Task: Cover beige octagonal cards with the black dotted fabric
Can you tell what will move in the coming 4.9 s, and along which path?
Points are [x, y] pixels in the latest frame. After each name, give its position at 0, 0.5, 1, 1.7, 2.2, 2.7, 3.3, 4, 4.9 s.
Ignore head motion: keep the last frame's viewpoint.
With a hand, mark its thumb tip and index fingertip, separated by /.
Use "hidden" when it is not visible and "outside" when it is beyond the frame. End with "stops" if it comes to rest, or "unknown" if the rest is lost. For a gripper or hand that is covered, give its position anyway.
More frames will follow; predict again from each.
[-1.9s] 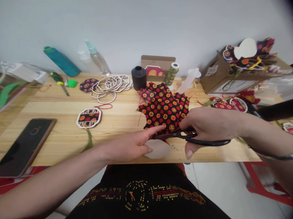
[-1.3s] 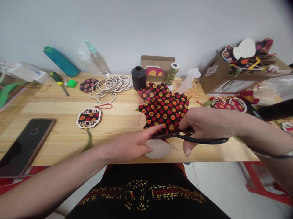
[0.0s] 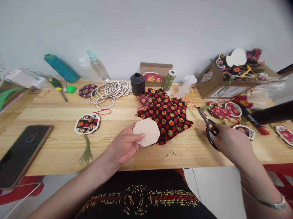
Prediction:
beige octagonal card: [146, 133] [151, 134] [156, 139] [156, 141] [190, 127] [198, 125] [197, 160] [174, 169] [192, 162]
small black dotted fabric cutout: hidden hidden hidden hidden [138, 128] [123, 118] stops
left hand: [148, 134]/[149, 121] [153, 137]/[154, 126] [148, 131]/[155, 132] [148, 133]/[152, 132] [131, 123]/[135, 119] unknown
right hand: [203, 129]/[212, 133] [182, 130]/[181, 124] [162, 129]/[163, 132] [165, 132]/[167, 137] [200, 123]/[198, 128] [204, 122]/[202, 127] [190, 145]/[187, 151] [176, 148]/[178, 156] [192, 140]/[183, 142]

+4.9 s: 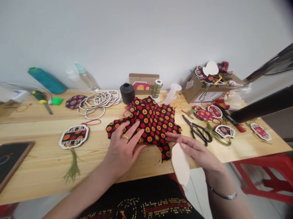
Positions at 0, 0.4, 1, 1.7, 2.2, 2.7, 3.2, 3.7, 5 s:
beige octagonal card: [180, 164] [183, 162] [160, 164] [174, 143] [188, 128] [182, 133] [185, 131] [184, 137] [176, 171]
large black dotted fabric: [152, 124] [152, 123] [149, 125] [148, 125] [156, 125] [156, 125] [156, 125] [152, 130] [149, 140]
small black dotted fabric cutout: [114, 128] [114, 128] [114, 128] [114, 128] [115, 135] [94, 125] stops
left hand: [140, 142]/[142, 132] [138, 139]/[139, 127] [118, 131]/[126, 121] [115, 127]/[115, 129] [108, 130]/[111, 128] [124, 115]/[125, 117] [111, 111]/[111, 112] [127, 151]/[129, 155] [139, 122]/[145, 117]
right hand: [179, 143]/[172, 146] [181, 141]/[179, 147] [161, 145]/[164, 153] [180, 129]/[180, 135] [199, 121]/[196, 122] [193, 124]/[188, 125] [195, 121]/[190, 122] [192, 125]/[191, 130] [173, 152]/[177, 161]

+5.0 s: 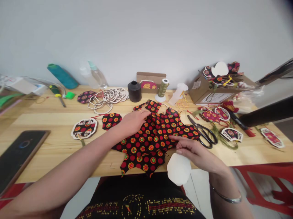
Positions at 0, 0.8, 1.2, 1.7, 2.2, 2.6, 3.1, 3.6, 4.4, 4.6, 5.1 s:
beige octagonal card: [179, 168] [221, 187] [230, 150] [171, 120] [176, 115] [193, 133] [179, 122] [178, 124] [185, 116] [184, 116] [170, 124]
large black dotted fabric: [153, 137] [144, 128] [144, 129] [142, 129] [142, 131] [136, 130] [138, 128] [136, 128] [137, 126] [137, 127] [133, 128]
left hand: [145, 119]/[151, 115] [151, 150]/[154, 147] [138, 148]/[145, 150] [140, 159]/[146, 165] [142, 153]/[152, 154] [152, 138]/[155, 128] [157, 144]/[159, 132] [157, 134]/[158, 124] [174, 142]/[168, 135] [164, 141]/[169, 132] [147, 143]/[153, 138]
right hand: [177, 150]/[180, 159] [205, 156]/[205, 165] [215, 129]/[216, 139] [165, 112]/[164, 116] [171, 104]/[168, 108] [190, 121]/[185, 124] [179, 112]/[175, 116] [178, 110]/[174, 114] [183, 113]/[180, 111] [183, 113]/[179, 112] [170, 115]/[165, 117]

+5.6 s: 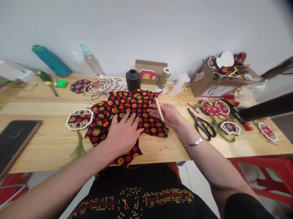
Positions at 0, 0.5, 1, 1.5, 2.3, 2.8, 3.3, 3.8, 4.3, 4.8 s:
beige octagonal card: [159, 109] [177, 165] [165, 153] [194, 150] [164, 108] [159, 127] [158, 129] stops
left hand: [143, 127]/[139, 117] [147, 126]/[162, 121] [159, 116]/[160, 118] [156, 124]/[164, 118] [142, 145]/[154, 139] [144, 135]/[147, 133] [147, 136]/[148, 132] [147, 136]/[149, 133] [146, 136]/[149, 133] [145, 138]/[149, 134]
right hand: [158, 103]/[153, 104] [172, 142]/[173, 152] [163, 134]/[166, 143] [188, 131]/[190, 140] [169, 103]/[170, 108] [166, 115]/[167, 122] [165, 118]/[164, 123] [166, 119]/[164, 123] [160, 130]/[157, 119] [159, 141]/[153, 124]

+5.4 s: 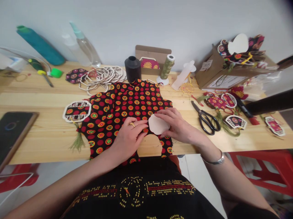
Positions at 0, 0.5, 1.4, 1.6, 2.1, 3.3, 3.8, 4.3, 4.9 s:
large black dotted fabric: [126, 118] [126, 118] [126, 118] [126, 118] [126, 118] [126, 118] [129, 111] [130, 108] [131, 107]
left hand: [146, 131]/[150, 127] [146, 131]/[150, 127] [156, 129]/[160, 127] [155, 129]/[159, 127] [156, 129]/[160, 126] [136, 142]/[135, 132] [125, 130]/[127, 129] [131, 118]/[139, 112] [145, 131]/[147, 131]
right hand: [160, 134]/[153, 115] [161, 134]/[153, 115] [183, 110]/[179, 108] [180, 116]/[176, 116] [178, 121]/[172, 117] [157, 135]/[159, 131] [151, 135]/[157, 128] [152, 129]/[154, 129] [155, 129]/[156, 128]

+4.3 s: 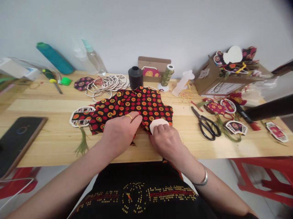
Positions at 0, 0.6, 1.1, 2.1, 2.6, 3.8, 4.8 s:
left hand: [134, 123]/[141, 117] [147, 136]/[149, 136] [148, 126]/[147, 120] [153, 124]/[154, 119] [152, 116]/[153, 112] [149, 127]/[145, 111] [147, 130]/[146, 115]
right hand: [153, 134]/[156, 134] [156, 134]/[157, 133] [154, 138]/[157, 133] [154, 141]/[157, 128] [155, 142]/[157, 129] [164, 135]/[161, 121] [161, 137]/[158, 131]

